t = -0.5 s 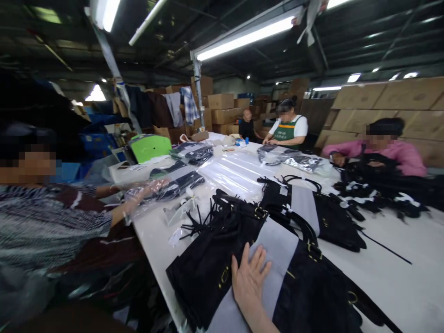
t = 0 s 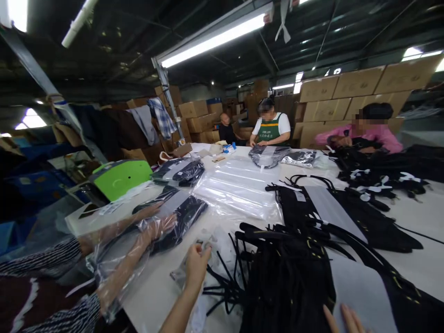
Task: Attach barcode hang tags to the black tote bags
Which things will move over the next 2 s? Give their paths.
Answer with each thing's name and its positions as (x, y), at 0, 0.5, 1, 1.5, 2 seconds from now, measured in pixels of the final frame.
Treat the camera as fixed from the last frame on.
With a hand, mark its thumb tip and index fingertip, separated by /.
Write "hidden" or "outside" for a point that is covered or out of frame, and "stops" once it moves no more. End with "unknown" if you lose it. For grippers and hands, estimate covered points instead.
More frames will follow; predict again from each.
bundle of white barcode hang tags: (215, 253) (223, 253) (219, 230) (215, 203) (210, 198)
left hand: (207, 245)/(202, 244) (220, 257)/(222, 259) (207, 215)/(205, 219) (207, 184)/(205, 187) (209, 183)/(209, 188)

